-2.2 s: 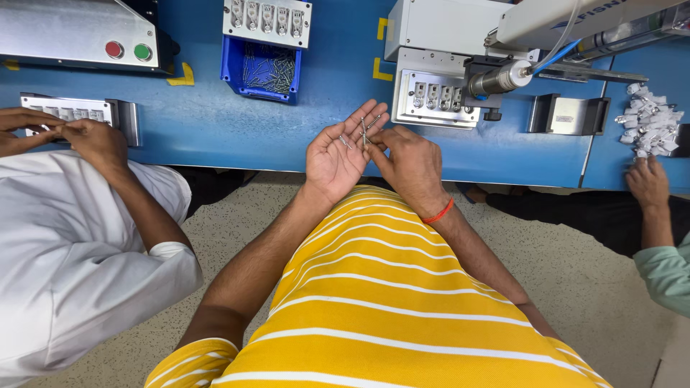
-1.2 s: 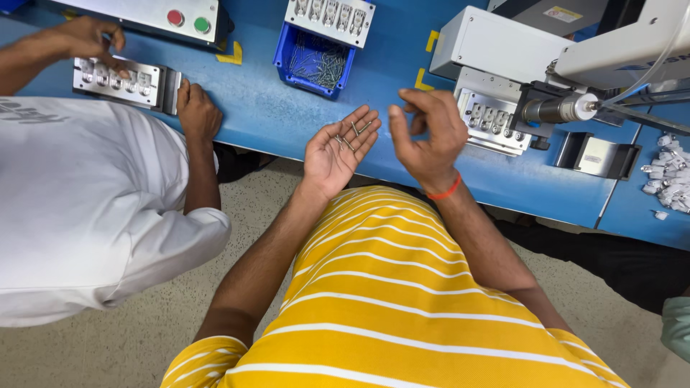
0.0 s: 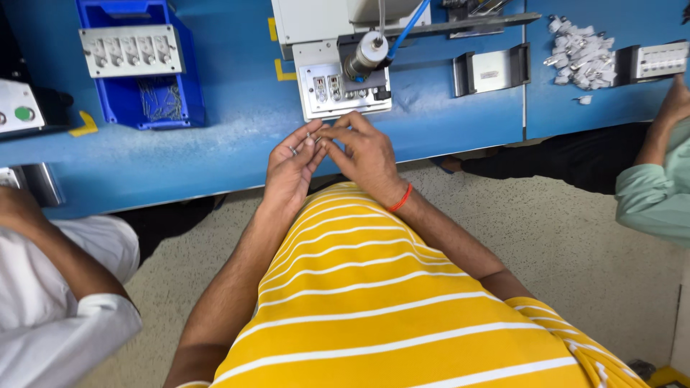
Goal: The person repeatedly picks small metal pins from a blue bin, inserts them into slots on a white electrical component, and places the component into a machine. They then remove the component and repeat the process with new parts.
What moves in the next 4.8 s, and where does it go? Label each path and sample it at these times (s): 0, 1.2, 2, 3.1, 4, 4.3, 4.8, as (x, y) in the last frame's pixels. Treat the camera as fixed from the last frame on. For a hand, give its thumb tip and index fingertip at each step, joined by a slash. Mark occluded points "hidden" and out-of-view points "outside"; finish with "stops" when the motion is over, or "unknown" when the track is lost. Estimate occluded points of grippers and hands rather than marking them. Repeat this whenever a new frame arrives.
bunch of small metal pins: (310, 141) (305, 169) (345, 159) (347, 153) (326, 142) (307, 135) (324, 129)
left hand: (313, 139)/(319, 124) (309, 158)/(314, 149) (358, 159)/(365, 154) (353, 157)/(354, 131) (323, 145)/(314, 126) (307, 137)/(303, 121) (321, 134)/(317, 124)
right hand: (323, 145)/(321, 132) (381, 85)/(380, 80) (386, 139)/(385, 136) (361, 151)/(360, 139) (353, 132)/(349, 128) (351, 97)/(351, 87) (337, 129)/(332, 111)

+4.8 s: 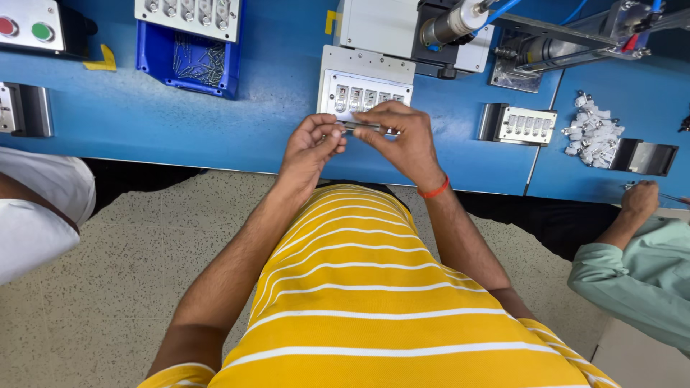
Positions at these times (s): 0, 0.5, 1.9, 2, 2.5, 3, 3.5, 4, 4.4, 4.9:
metal five-slot fixture plate loaded with white parts: (369, 100) (369, 100) (369, 100) (369, 100) (369, 100) (338, 83) (197, 52) (184, 20) outside outside
metal five-slot fixture plate: hidden hidden (95, 155) (95, 155) (95, 155) (95, 155) (95, 155) (95, 155) (176, 126) (242, 134)
left hand: (337, 133)/(336, 121) (332, 129)/(342, 117) (308, 139)/(283, 98) (297, 143)/(276, 104) (311, 141)/(289, 107) (280, 142)/(264, 116) (250, 169)/(229, 151) (230, 172)/(213, 154) (219, 165)/(202, 150) (219, 152)/(208, 135)
right hand: (359, 133)/(359, 114) (374, 98)/(377, 93) (337, 88)/(340, 79) (326, 75)/(328, 67) (333, 80)/(338, 72) (349, 112)/(345, 54) (229, 82)/(212, 24) (202, 53)/outside (239, 133)/(233, 116) (287, 150)/(273, 127)

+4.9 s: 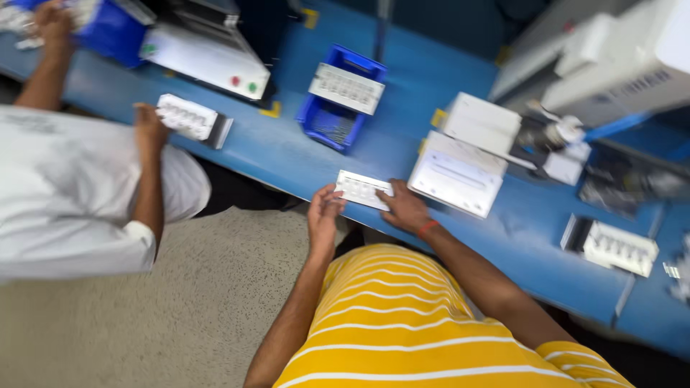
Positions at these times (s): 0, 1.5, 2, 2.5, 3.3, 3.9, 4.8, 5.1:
metal five-slot fixture plate: (364, 191) (529, 263) (529, 263) (529, 263) (529, 263) (549, 264) (641, 307) (668, 322)
metal five-slot fixture plate loaded with white parts: (620, 249) (620, 269) (486, 193) (528, 206) (615, 234) stops
bunch of small metal pins: hidden (337, 122) (338, 122) (334, 121) (338, 119) (335, 119) (335, 101) (340, 96)
left hand: (339, 199)/(336, 184) (338, 114)/(341, 110) (335, 104)/(343, 109) (343, 108)/(347, 100) (345, 93)/(352, 99) (343, 107)/(347, 110) (338, 80)/(343, 97) (341, 87)/(346, 90)
right hand: (385, 215)/(381, 194) (568, 280)/(586, 243) (451, 213)/(464, 169) (459, 217)/(485, 181) (580, 118)/(608, 96) (501, 242)/(526, 234) (544, 269)/(580, 272) (480, 257)/(508, 252)

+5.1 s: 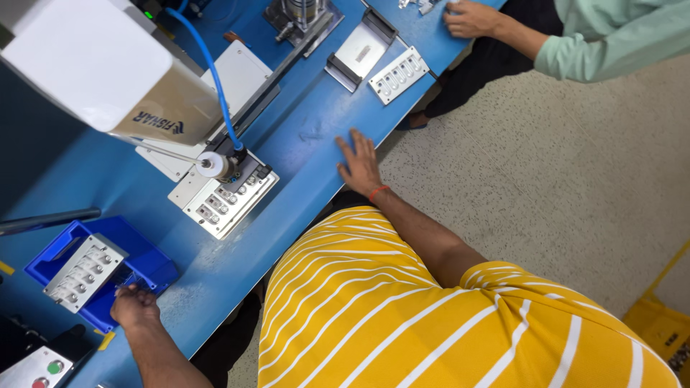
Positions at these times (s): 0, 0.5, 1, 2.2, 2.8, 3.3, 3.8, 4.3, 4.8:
bunch of small metal pins: (129, 288) (127, 283) (143, 306) (246, 240) (242, 250) (252, 250) (254, 251) (252, 249) (264, 239)
left hand: (119, 284)/(121, 283) (115, 281)/(122, 278) (142, 308)/(146, 306) (241, 237)/(253, 238) (236, 248)/(248, 246) (245, 249)/(257, 247) (247, 248)/(259, 246) (245, 247)/(258, 244) (259, 239)/(268, 235)
right hand: (340, 164)/(339, 136) (336, 172)/(332, 147) (333, 177)/(329, 151) (259, 252)/(251, 246) (250, 261)/(240, 246) outside outside outside (259, 256)/(243, 249)

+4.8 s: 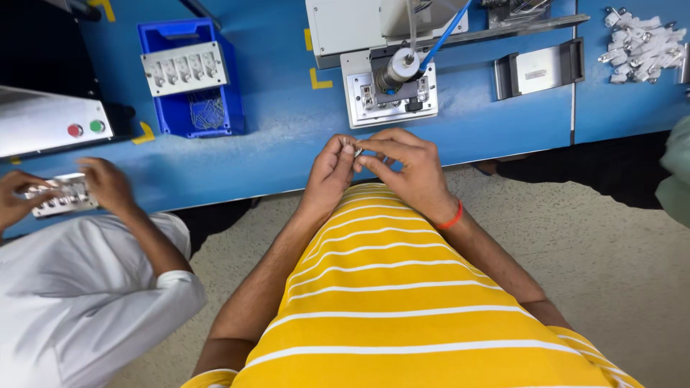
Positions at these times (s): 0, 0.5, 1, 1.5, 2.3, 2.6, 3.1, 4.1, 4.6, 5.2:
bunch of small metal pins: (354, 150) (352, 148) (346, 147) (302, 138) hidden hidden (319, 166) (346, 145) (337, 156) (338, 147)
left hand: (350, 147)/(359, 150) (355, 148)/(365, 152) (350, 148)/(354, 146) (300, 137)/(309, 135) (351, 138)/(350, 131) (349, 150)/(342, 147) (328, 164)/(330, 167) (350, 146)/(358, 143) (340, 157)/(343, 155) (340, 151)/(344, 148)
right hand: (363, 158)/(357, 140) (362, 155)/(359, 143) (375, 145)/(370, 139) (431, 125)/(435, 120) (453, 91)/(454, 84) (449, 86)/(449, 81) (451, 84)/(460, 68) (382, 117)/(384, 113) (379, 98)/(380, 92) (374, 93)/(374, 86)

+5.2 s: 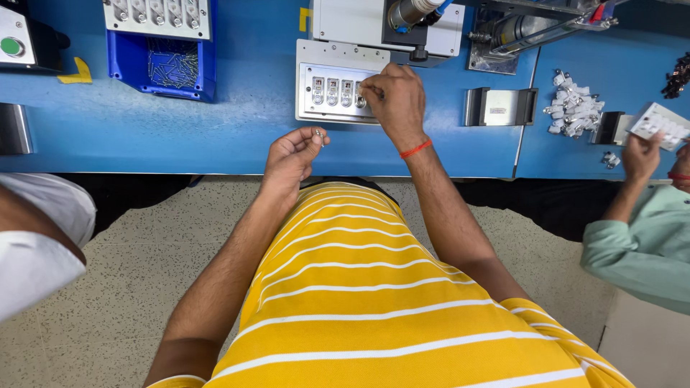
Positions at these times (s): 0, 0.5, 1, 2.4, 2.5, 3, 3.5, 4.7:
bunch of small metal pins: (319, 135) (330, 133) (312, 120) (326, 129) (322, 124) (313, 131) (328, 122) hidden
left hand: (321, 139)/(325, 137) (329, 138)/(331, 135) (312, 121)/(323, 123) (328, 131)/(337, 137) (323, 126)/(333, 129) (316, 132)/(324, 130) (330, 126)/(336, 127) (270, 140)/(277, 135)
right hand: (364, 92)/(365, 84) (337, 142)/(337, 132) (366, 93)/(369, 86) (349, 107)/(349, 103) (352, 96)/(353, 91) (334, 94)/(334, 79) (334, 131)/(333, 119) (359, 115)/(355, 62)

